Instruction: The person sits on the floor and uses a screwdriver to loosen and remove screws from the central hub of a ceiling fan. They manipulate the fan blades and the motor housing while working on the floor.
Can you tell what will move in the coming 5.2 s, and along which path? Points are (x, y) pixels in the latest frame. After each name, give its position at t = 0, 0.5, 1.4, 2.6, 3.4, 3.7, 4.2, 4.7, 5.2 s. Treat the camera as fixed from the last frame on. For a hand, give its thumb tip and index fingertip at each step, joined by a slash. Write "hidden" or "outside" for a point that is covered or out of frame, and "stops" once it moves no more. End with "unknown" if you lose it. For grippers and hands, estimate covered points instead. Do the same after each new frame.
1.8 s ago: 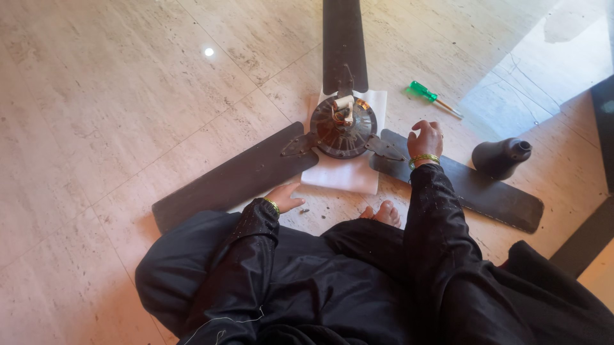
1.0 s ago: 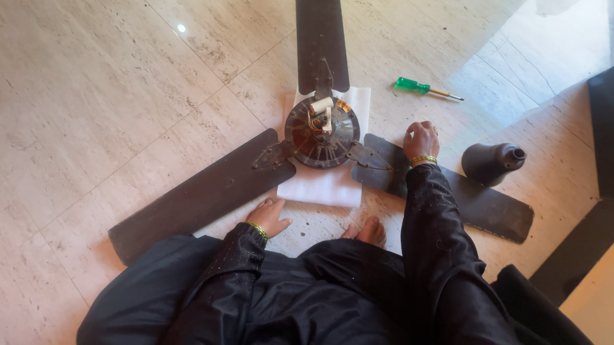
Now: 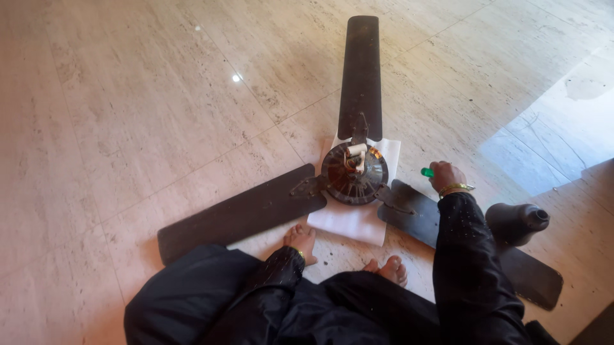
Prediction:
green-handled screwdriver: (445, 177) (414, 156) (396, 161) (396, 164) (402, 160) stops
left hand: (315, 262)/(310, 229) (311, 261)/(312, 230) (313, 246)/(310, 236) (318, 242)/(310, 232) stops
right hand: (427, 175)/(428, 169) (430, 149)/(438, 138) (403, 158)/(400, 146) (403, 160)/(400, 147) (414, 148)/(413, 137) (414, 147)/(413, 137) (409, 151)/(414, 139) stops

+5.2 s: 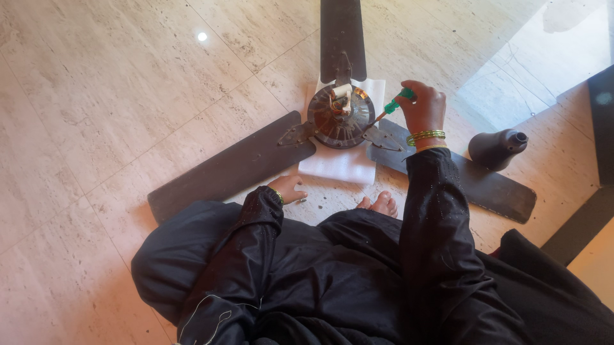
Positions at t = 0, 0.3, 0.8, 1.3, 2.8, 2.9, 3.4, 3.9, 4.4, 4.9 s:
right hand: (397, 95)/(403, 80) (390, 90)/(396, 76) (392, 93)/(409, 67) (381, 99)/(393, 74) (405, 82)/(409, 78) (407, 82)/(410, 78) (406, 80)/(404, 73) (398, 84)/(400, 77) (403, 85)/(401, 73) (389, 86)/(395, 83)

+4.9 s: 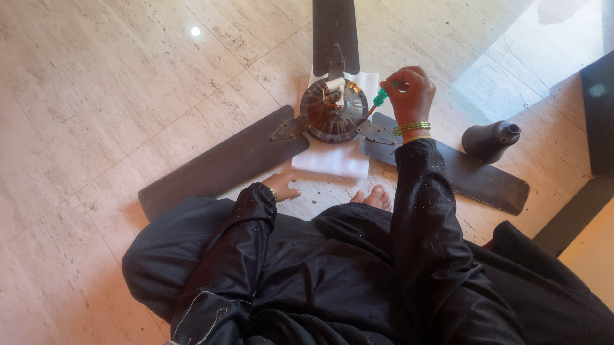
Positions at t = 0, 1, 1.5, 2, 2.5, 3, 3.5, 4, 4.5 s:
green-handled screwdriver: (378, 101) (392, 111) (383, 109) (383, 112) (389, 105) (392, 105) (389, 104) (386, 107) (381, 105)
right hand: (383, 81)/(389, 78) (397, 86)/(410, 72) (396, 89)/(387, 85) (389, 88)/(394, 89) (401, 97)/(397, 89) (411, 76)/(416, 88) (405, 88)/(403, 86) (398, 87)/(396, 92) (393, 87)/(387, 79)

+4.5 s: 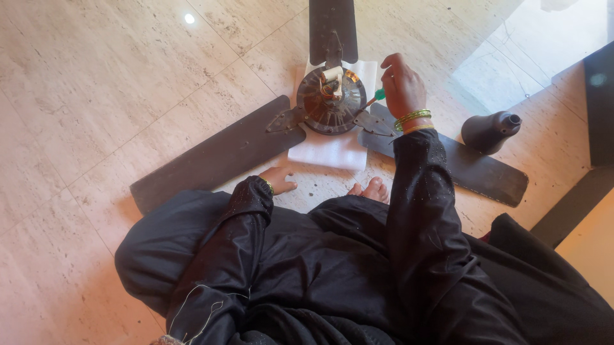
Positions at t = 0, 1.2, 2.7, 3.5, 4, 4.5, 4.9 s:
green-handled screwdriver: (379, 95) (383, 97) (370, 124) (369, 127) (367, 123) (385, 134) (383, 132)
right hand: (391, 76)/(385, 68) (395, 88)/(392, 80) (365, 125)/(363, 104) (362, 130)/(362, 106) (356, 125)/(356, 103) (354, 110)/(361, 109) (357, 116)/(353, 114)

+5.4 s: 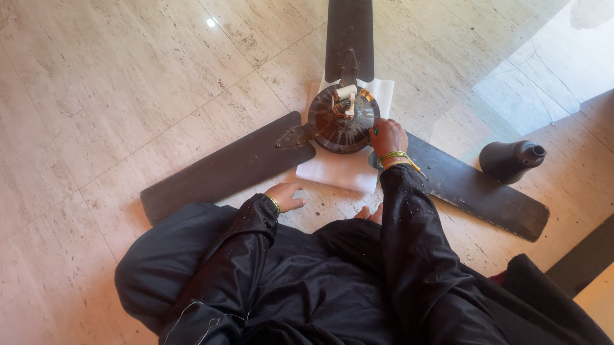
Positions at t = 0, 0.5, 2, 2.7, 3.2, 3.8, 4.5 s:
green-handled screwdriver: (400, 153) (399, 153) (393, 148) (387, 144) (388, 146) (399, 151) (396, 148)

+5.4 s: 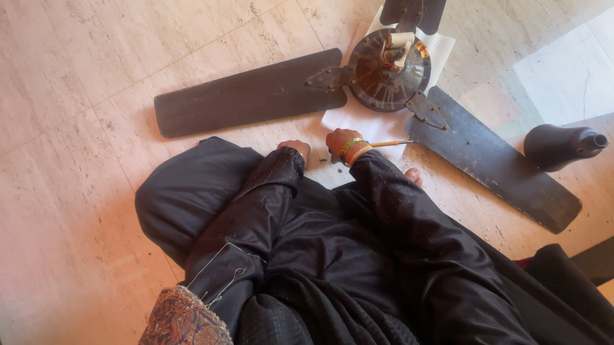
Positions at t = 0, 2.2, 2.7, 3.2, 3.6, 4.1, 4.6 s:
green-handled screwdriver: (372, 145) (235, 190) (419, 65) outside outside (520, 39) (544, 42)
dark three-blade ceiling fan: (390, 70) (390, 70) (390, 70) (390, 70) (390, 70) (402, 78) (400, 84)
right hand: (334, 160)/(337, 149) (224, 195)/(236, 180) (380, 62)/(395, 59) outside outside (543, 14)/(549, 12) (558, 18)/(558, 12)

